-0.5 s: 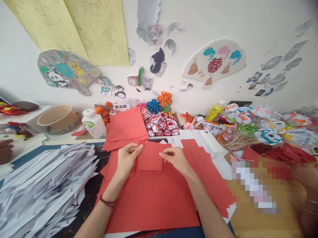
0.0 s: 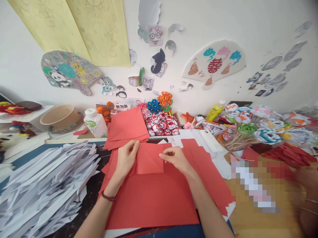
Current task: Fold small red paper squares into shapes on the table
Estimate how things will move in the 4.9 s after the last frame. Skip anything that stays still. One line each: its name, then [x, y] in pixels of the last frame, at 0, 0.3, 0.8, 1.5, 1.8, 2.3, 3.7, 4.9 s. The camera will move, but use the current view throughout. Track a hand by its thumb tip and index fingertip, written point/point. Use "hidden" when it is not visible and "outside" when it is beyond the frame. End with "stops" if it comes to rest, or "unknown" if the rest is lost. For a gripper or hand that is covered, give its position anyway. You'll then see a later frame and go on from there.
small red paper square: [151, 158] [153, 155] [152, 155] [163, 175] [168, 168] [164, 160] [150, 163] [158, 162]
left hand: [139, 142]/[138, 150] [142, 145]/[142, 150] [142, 146]/[142, 150] [155, 158]/[153, 165] [151, 160]/[149, 165] [144, 150]/[145, 154] [145, 155]/[142, 160] [150, 154]/[149, 157]
right hand: [160, 154]/[164, 161] [162, 152]/[166, 159] [163, 154]/[165, 159] [160, 155]/[159, 157] [167, 150]/[168, 152] [170, 146]/[169, 148] [167, 159]/[166, 162] [163, 153]/[161, 153]

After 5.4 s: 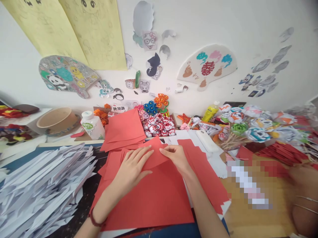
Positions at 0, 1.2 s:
left hand: [152, 172]/[154, 152] [146, 177]/[152, 157]

